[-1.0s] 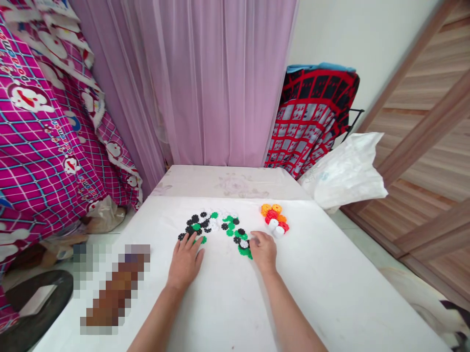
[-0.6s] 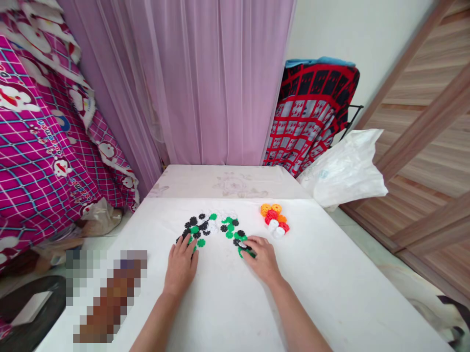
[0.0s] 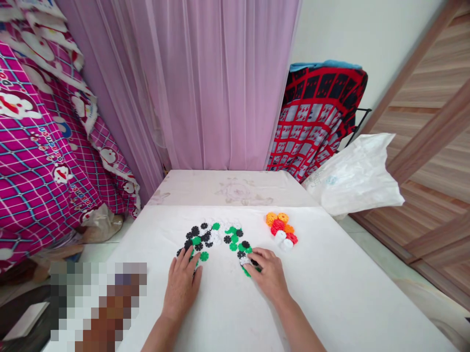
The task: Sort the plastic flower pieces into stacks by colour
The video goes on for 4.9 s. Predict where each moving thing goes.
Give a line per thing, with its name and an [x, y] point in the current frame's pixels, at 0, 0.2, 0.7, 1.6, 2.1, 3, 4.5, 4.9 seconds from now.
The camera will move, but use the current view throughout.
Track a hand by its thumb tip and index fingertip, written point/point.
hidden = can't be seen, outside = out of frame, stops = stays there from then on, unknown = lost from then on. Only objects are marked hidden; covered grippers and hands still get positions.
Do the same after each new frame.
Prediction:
white plastic flower piece: [245, 261] [245, 261] [245, 261] [240, 257] [228, 255] hidden hidden hidden
white plastic flower piece: hidden hidden hidden hidden [216, 239] [214, 237] [220, 253] [220, 253]
left hand: [196, 267]/[201, 254] [196, 268]/[201, 254] [206, 269]/[208, 254] [203, 268]/[201, 250] stops
right hand: [247, 262]/[245, 258] [247, 264]/[245, 258] [246, 262]/[245, 258] [243, 259]/[242, 255] [231, 259]/[230, 253] [214, 241]/[215, 239] [221, 259]/[220, 252] [223, 247]/[222, 241]

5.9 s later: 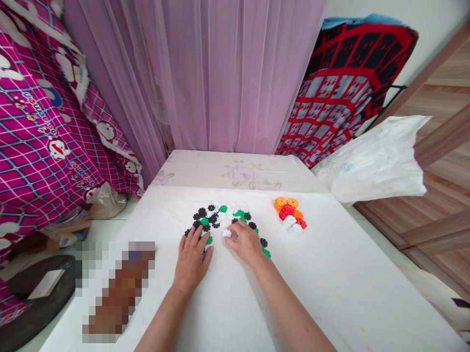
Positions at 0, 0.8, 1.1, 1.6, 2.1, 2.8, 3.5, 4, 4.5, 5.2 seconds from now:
white plastic flower piece: hidden hidden hidden hidden hidden [247, 227] [227, 235] stops
white plastic flower piece: hidden hidden hidden hidden hidden hidden hidden hidden [248, 227] [236, 233]
right hand: [227, 237]/[226, 232] [228, 236]/[227, 232] [242, 231]/[237, 231] [243, 231]/[238, 225] [233, 216]/[231, 205] [247, 229]/[246, 221] [227, 239]/[226, 232] [227, 238]/[226, 232] [254, 231]/[253, 225] [238, 237]/[238, 230]

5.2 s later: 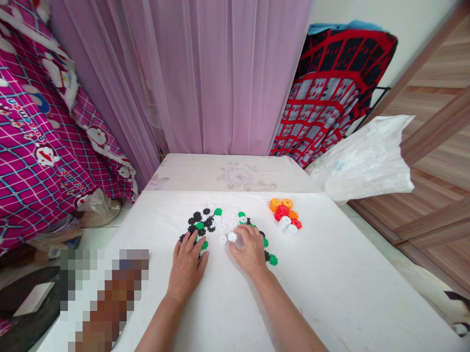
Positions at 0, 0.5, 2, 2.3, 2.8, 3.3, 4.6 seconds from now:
white plastic flower piece: hidden hidden [246, 235] [241, 233] [223, 237] [223, 238] hidden
white plastic flower piece: [243, 219] [243, 219] [243, 219] [243, 219] [243, 219] [243, 219] [223, 238]
right hand: [235, 240]/[234, 233] [225, 242]/[225, 236] [247, 237]/[247, 232] [242, 236]/[241, 231] [224, 241]/[224, 235] [246, 237]/[242, 235] [224, 241]/[225, 236]

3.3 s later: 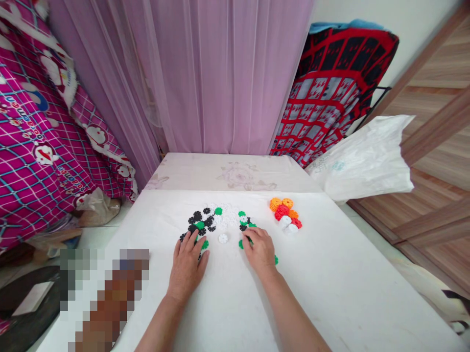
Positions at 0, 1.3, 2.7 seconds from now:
white plastic flower piece: [243, 219] [223, 237] [223, 238]
right hand: [246, 236]/[242, 235] [224, 241]/[225, 236] [256, 223]/[258, 218]

